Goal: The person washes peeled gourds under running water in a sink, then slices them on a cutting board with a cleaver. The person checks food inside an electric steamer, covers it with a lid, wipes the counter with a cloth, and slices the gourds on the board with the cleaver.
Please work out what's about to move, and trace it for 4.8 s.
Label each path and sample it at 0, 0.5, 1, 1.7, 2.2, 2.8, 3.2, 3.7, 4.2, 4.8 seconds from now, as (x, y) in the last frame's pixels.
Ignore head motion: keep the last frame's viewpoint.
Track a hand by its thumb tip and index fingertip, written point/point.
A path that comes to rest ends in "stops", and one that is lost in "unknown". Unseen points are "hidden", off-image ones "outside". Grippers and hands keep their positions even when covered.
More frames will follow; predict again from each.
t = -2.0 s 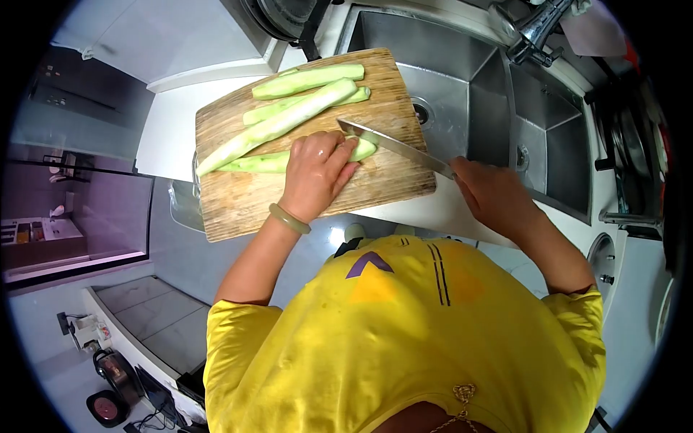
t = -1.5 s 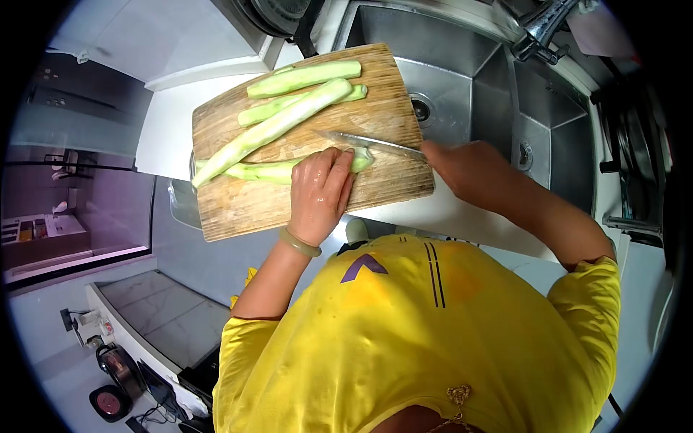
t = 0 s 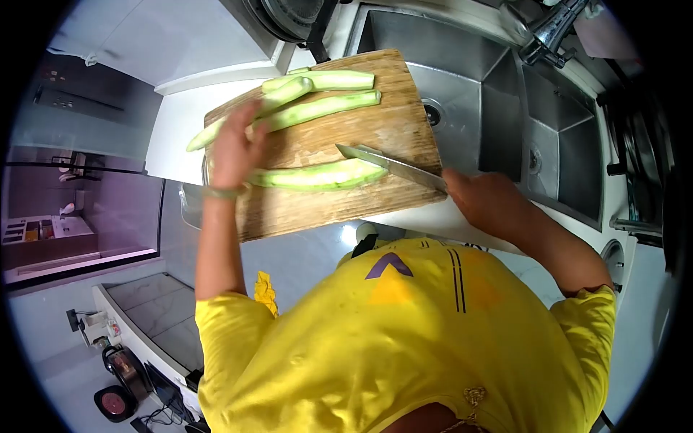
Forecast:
cleaver with wooden handle: (394, 168) (396, 167) (393, 145) (375, 153) (379, 143) (364, 158) (359, 161) (358, 153) (345, 166) (351, 153)
curved peeled gourd: (301, 178) (294, 192) (291, 165) (293, 181) (291, 168) (290, 177) (291, 187) (289, 181) (279, 194) (293, 181)
left hand: (263, 124)/(261, 104) (365, 195)/(366, 176) (352, 173)/(368, 159) (354, 186)/(359, 164) (340, 174)/(349, 147) (347, 188)/(349, 167) (337, 199)/(347, 176) (340, 185)/(346, 165) (333, 201)/(337, 186) (339, 191)/(345, 170)
right hand: (454, 194)/(457, 187) (462, 194)/(466, 184) (452, 174)/(453, 164) (442, 181)/(442, 174) (444, 179)/(441, 169) (426, 186)/(425, 179) (423, 190)/(418, 179) (418, 181)/(419, 175) (412, 186)/(411, 183) (411, 175)/(411, 168)

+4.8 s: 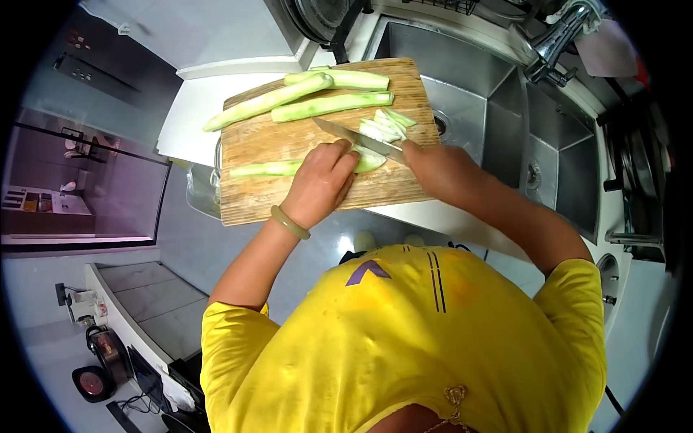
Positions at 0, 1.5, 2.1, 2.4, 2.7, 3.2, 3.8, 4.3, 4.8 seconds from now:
cleaver with wooden handle: (364, 142) (347, 151) (350, 145) (343, 152) (335, 157) (346, 143) (333, 150) (340, 140) (335, 144)
curved peeled gourd: (305, 167) (301, 169) (301, 170) (298, 173) (298, 176) (304, 157) (301, 163) (310, 148) (305, 152)
left hand: (349, 176)/(357, 155) (349, 185)/(356, 172) (346, 175)/(353, 161) (342, 181)/(349, 167) (336, 191)/(348, 172) (336, 168)/(347, 152) (336, 178)/(342, 163) (338, 169)/(345, 157) (337, 170)/(337, 157)
right hand: (417, 166)/(418, 161) (408, 175)/(406, 167) (408, 172)/(406, 164) (399, 172)/(397, 164) (398, 180)/(394, 173) (397, 165)/(400, 161) (395, 181)/(391, 171) (395, 164)/(395, 158) (391, 170)/(393, 165)

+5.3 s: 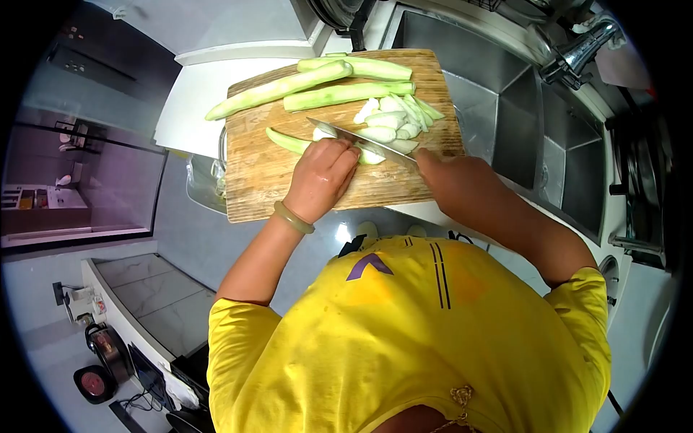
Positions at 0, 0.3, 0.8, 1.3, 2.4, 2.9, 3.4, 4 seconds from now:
cleaver with wooden handle: (366, 145) (369, 142) (352, 153) (339, 121) hidden hidden hidden hidden
curved peeled gourd: (321, 150) (317, 156) (309, 163) (306, 157) hidden hidden hidden hidden
left hand: (354, 165)/(357, 152) (349, 171)/(352, 161) (336, 173)/(339, 160) (328, 166)/(330, 151) (543, 400)/(546, 397) (557, 424)/(559, 422) outside outside
right hand: (430, 178)/(430, 170) (432, 178)/(432, 172) (416, 184)/(414, 177) (393, 138)/(394, 128) unknown

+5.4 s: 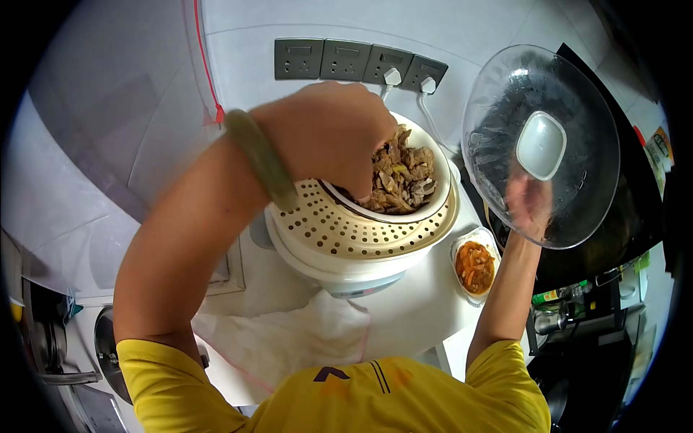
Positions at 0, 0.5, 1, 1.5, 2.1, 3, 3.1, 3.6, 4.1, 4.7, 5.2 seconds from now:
clear steamer lid: (540, 146) (536, 144) (538, 148) (537, 153) (540, 156) (531, 150) (531, 152) (534, 149) (519, 99) (375, 156) (360, 172)
piece of cooked meat: hidden hidden hidden hidden hidden (436, 210) (472, 329) hidden hidden hidden hidden
left hand: (349, 158)/(364, 144) (354, 190)/(354, 190) (345, 142)/(349, 144) (348, 172)/(361, 183) (353, 151)/(353, 151) (414, 212)/(426, 195) (452, 307)/(465, 289) outside outside (265, 401)/(294, 380) (248, 376)/(271, 362)
right hand: (542, 169)/(531, 152) (531, 171)/(524, 150) (535, 173)/(526, 148) (536, 173)/(524, 150) (541, 180)/(531, 158) (539, 171)/(529, 162) (538, 175)/(530, 164) (538, 169)/(531, 164) (540, 119)/(528, 103) (409, 113)/(408, 93) (396, 142)/(393, 118)

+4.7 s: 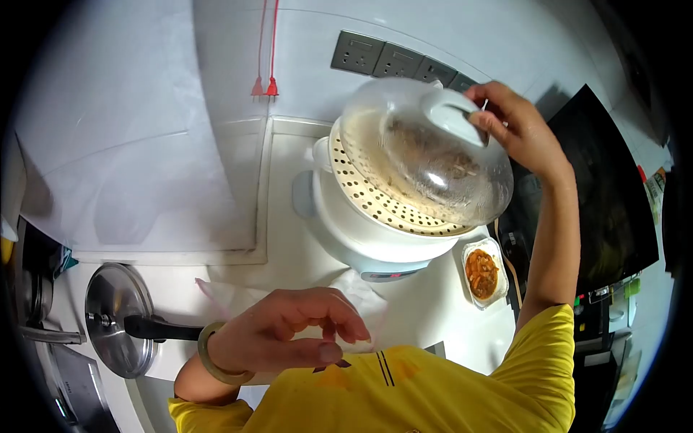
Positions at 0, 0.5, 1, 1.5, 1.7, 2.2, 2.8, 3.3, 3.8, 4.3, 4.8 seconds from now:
clear steamer lid: (429, 149) (411, 162) (412, 164) (412, 165) stops
white cloth with pink edge: (314, 303) (314, 303) (314, 303) (314, 303) (314, 303) (314, 303) (314, 303) (327, 329) (304, 314) (300, 308) (300, 308)
left hand: (333, 357)/(359, 336) (304, 335)/(326, 323) (310, 340)/(331, 322) (305, 351)/(325, 332) (307, 363)/(329, 346) (310, 401)/(329, 379) (335, 397)/(347, 380) (337, 351)/(331, 323) (324, 327)/(311, 302) stops
right hand: (471, 118)/(469, 103) (456, 139)/(454, 120) (457, 139)/(453, 119) (460, 138)/(452, 116) (461, 137)/(453, 115) (458, 138)/(452, 118) (477, 249)/(487, 228) (350, 372)/(340, 352) (480, 425)/(482, 423) (552, 420)/(549, 423) (499, 290)/(502, 282)

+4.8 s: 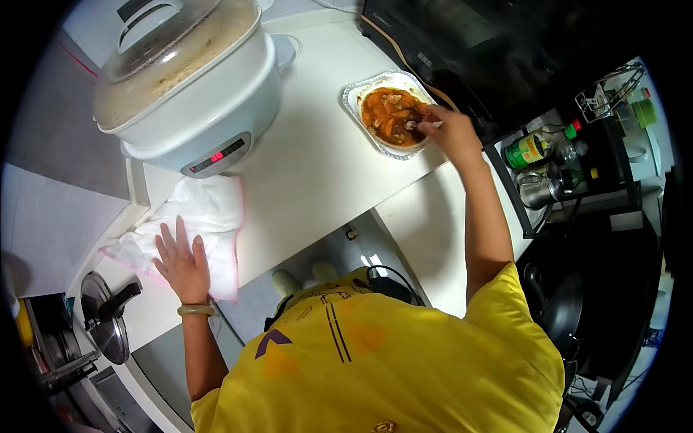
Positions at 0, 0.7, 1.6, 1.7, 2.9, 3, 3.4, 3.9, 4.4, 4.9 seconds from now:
white cloth with pink edge: (187, 233) (187, 233) (187, 233) (187, 233) (187, 233) (187, 233) (187, 233) (153, 299) outside hidden
right hand: (423, 126)/(423, 114) (423, 125)/(422, 121) (410, 134)/(406, 131) (409, 133)/(407, 129) outside outside (184, 272)/(177, 261) (157, 325)/(147, 313) outside outside

